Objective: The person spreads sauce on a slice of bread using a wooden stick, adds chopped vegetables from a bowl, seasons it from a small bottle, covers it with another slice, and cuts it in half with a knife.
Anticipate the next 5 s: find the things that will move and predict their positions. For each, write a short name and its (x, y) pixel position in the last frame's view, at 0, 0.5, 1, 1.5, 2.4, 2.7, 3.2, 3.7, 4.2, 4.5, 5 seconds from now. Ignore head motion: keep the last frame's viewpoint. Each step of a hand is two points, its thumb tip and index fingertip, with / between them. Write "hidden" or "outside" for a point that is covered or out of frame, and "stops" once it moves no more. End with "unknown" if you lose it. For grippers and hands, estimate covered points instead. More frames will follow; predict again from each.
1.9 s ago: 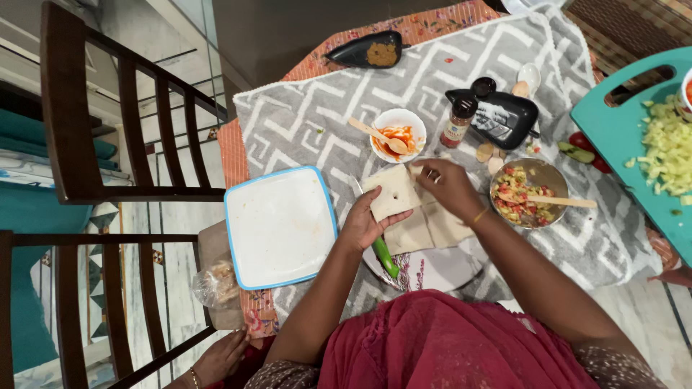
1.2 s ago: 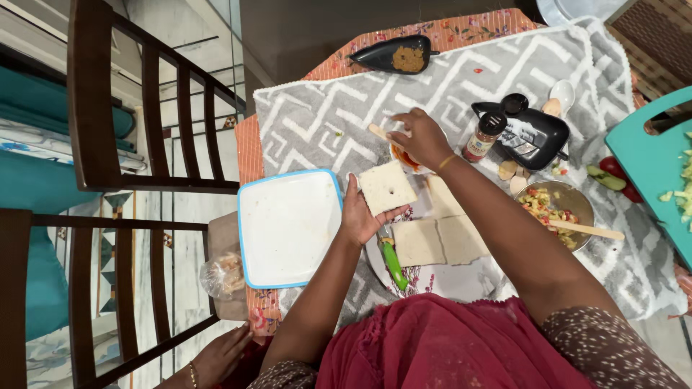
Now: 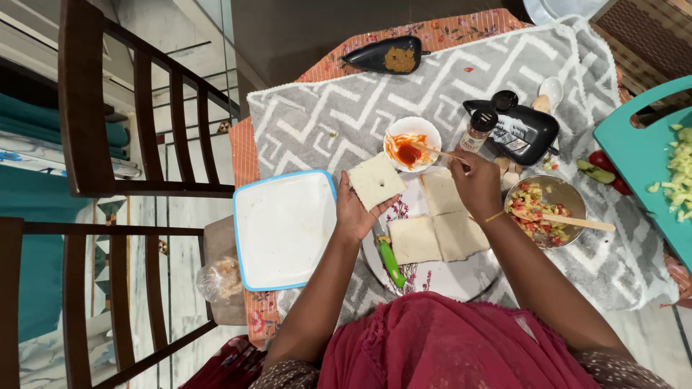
white bread slice: (375, 180) (375, 181) (372, 178) (391, 169) (405, 166) (404, 166) (404, 166) (404, 167) (404, 169) (423, 171) (487, 192)
small wooden spoon with sauce stain: (438, 152) (434, 158) (433, 158) (433, 161) (434, 169) (438, 168) (436, 164) (426, 181) (433, 176) (451, 178) (513, 199)
left hand: (341, 171)/(377, 166) (342, 171)/(377, 166) (339, 169)/(373, 163) (355, 158)/(390, 152) (368, 153)/(403, 148) (367, 153)/(403, 149) (369, 153)/(404, 150) (370, 156)/(402, 152) (371, 156)/(405, 152) (391, 155)/(424, 152) (453, 161)/(496, 176)
right hand: (452, 159)/(451, 151) (446, 161)/(444, 160) (454, 162)/(451, 164) (464, 172)/(457, 168) (454, 184)/(454, 178) (462, 179)/(461, 173) (464, 173)/(460, 172) (447, 189)/(441, 181) (447, 185)/(443, 182) (467, 187)/(463, 184) (535, 224)/(531, 210)

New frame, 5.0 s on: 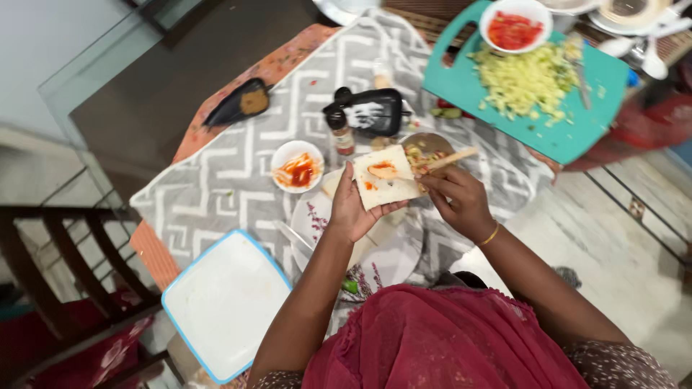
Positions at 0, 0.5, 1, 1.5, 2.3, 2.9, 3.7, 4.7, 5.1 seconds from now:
white bread slice: (386, 177) (476, 193) (512, 207) (530, 215) (526, 189) (471, 156) (303, 198) (284, 199) (295, 189)
small wooden spoon with sauce stain: (402, 175) (515, 197) (546, 215) (577, 211) (535, 217) (529, 166) (344, 153) (331, 161) (316, 174)
left hand: (346, 163)/(388, 161) (442, 160)/(486, 175) (481, 173)/(516, 191) (502, 181)/(534, 200) (492, 161)/(526, 173) (434, 138)/(472, 141) (267, 204)/(295, 186) (250, 204)/(275, 190) (255, 196)/(286, 181)
right hand: (430, 188)/(420, 178) (539, 216)/(535, 205) (565, 228)/(568, 220) (599, 228)/(601, 220) (559, 230)/(556, 226) (559, 175)/(559, 169) (357, 151)/(357, 147) (337, 159)/(338, 159) (336, 177)/(333, 174)

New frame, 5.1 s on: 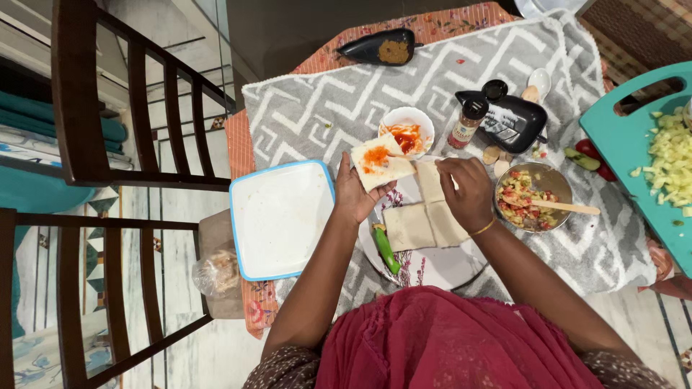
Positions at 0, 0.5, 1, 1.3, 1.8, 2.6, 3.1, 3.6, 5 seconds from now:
white bread slice: (382, 162) (389, 163) (410, 166) (423, 170) (424, 167) (420, 167) (412, 164) (389, 166) (446, 178)
small wooden spoon with sauce stain: (421, 158) (450, 169) (456, 156) (465, 148) (458, 182) (445, 183) (447, 159) (441, 148) (431, 154)
left hand: (343, 154)/(376, 151) (348, 151)/(386, 150) (372, 152)/(408, 151) (388, 153)/(422, 153) (389, 153)/(421, 151) (386, 153)/(418, 149) (372, 151)/(412, 150) (353, 156)/(386, 153) (414, 157)/(444, 163)
right hand: (439, 168)/(439, 165) (475, 178)/(471, 173) (475, 163)/(473, 155) (489, 160)/(485, 152) (482, 192)/(478, 188) (463, 189)/(464, 185) (467, 164)/(465, 157) (458, 154)/(454, 146) (559, 217)/(564, 202)

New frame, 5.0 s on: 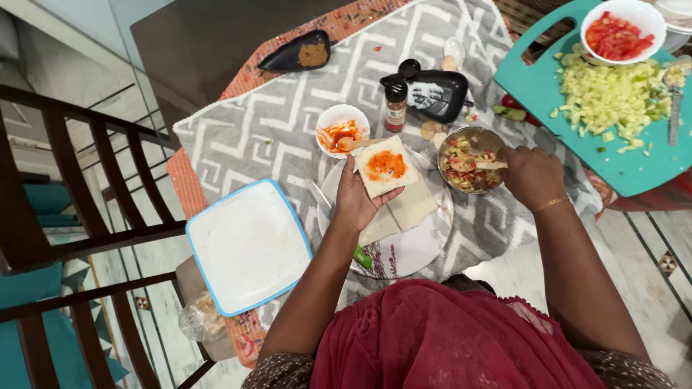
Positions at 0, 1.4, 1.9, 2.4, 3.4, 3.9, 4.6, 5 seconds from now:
white bread slice: (386, 166) (421, 165) (422, 163) (422, 162) (422, 160) (416, 158) (419, 158) (423, 159)
small wooden spoon: (484, 165) (512, 153) (510, 164) (494, 181) (510, 157) (502, 165) (495, 174) (499, 168)
left hand: (349, 155)/(381, 152) (388, 150)/(417, 151) (387, 148)/(416, 149) (389, 148)/(417, 149) (389, 145)/(418, 147) (385, 145)/(413, 144) (388, 149)/(415, 145) (392, 148)/(418, 146)
right hand: (502, 173)/(502, 158) (525, 162)/(522, 155) (515, 171)/(513, 167) (508, 183)/(506, 181) (527, 165)/(520, 159) (506, 170)/(502, 162) (497, 180)/(492, 173) (509, 175)/(504, 167)

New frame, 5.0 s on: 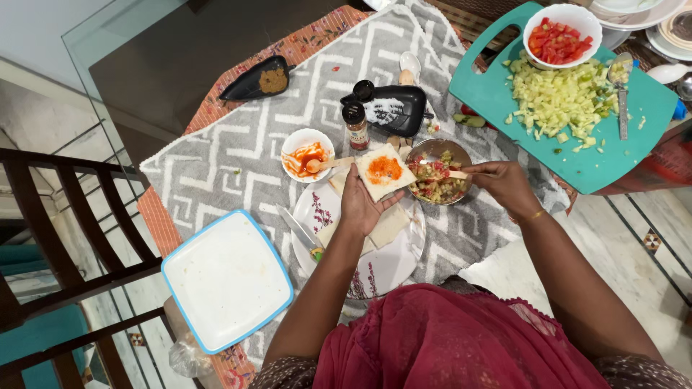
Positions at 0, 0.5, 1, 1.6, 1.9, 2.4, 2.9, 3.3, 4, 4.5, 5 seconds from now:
white bread slice: (385, 172) (407, 168) (405, 171) (401, 170) (403, 169) (401, 168) (402, 167) (395, 167) (393, 172) (393, 171) (386, 162)
small wooden spoon: (456, 174) (433, 159) (423, 166) (451, 153) (434, 180) (414, 165) (424, 152) (462, 147) (464, 172) (454, 185) (457, 175)
left hand: (352, 166)/(379, 159) (368, 158)/(403, 155) (365, 160)/(400, 156) (361, 159)/(395, 154) (364, 159)/(397, 155) (362, 158)/(396, 153) (362, 157)/(397, 152) (358, 160)/(388, 152) (358, 167)/(384, 159) (359, 165)/(384, 157) (353, 161)/(375, 148)
right hand: (471, 177)/(466, 170) (445, 167)/(442, 155) (446, 173)/(442, 168) (474, 159)/(468, 157) (453, 183)/(446, 174) (436, 166)/(431, 155) (447, 154)/(441, 146) (487, 151)/(483, 140) (477, 174)/(474, 172) (461, 186)/(459, 180) (473, 180)/(469, 174)

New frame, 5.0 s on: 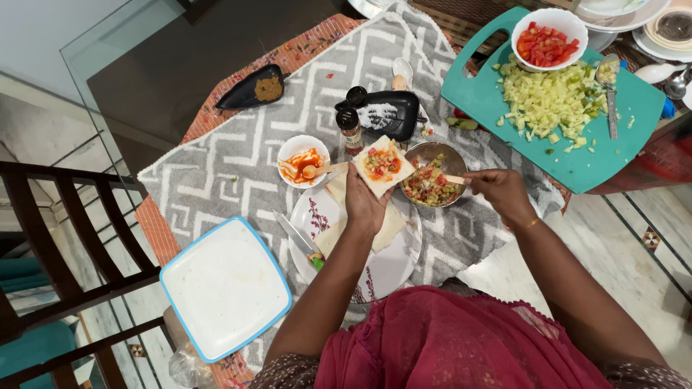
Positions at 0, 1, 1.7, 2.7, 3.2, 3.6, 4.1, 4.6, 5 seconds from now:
white bread slice: (383, 166) (416, 169) (419, 171) (412, 171) (400, 167) (403, 169) (394, 170) stops
small wooden spoon: (453, 178) (446, 163) (428, 164) (434, 152) (452, 159) (428, 175) (468, 158) (453, 177) (453, 184)
left hand: (349, 166)/(371, 153) (376, 160)/(412, 153) (382, 160)/(414, 156) (371, 161)/(401, 155) (367, 165)/(389, 159) (358, 163)/(394, 159) (357, 164)/(385, 157) (355, 164)/(381, 157) (353, 170)/(378, 159)
right hand: (468, 183)/(465, 177) (464, 167)/(463, 165) (453, 161)/(445, 153) (458, 152)/(453, 145) (475, 158)/(471, 151) (454, 168)/(446, 162) (485, 158)/(483, 155) (465, 178)/(461, 173) (459, 185)/(457, 184)

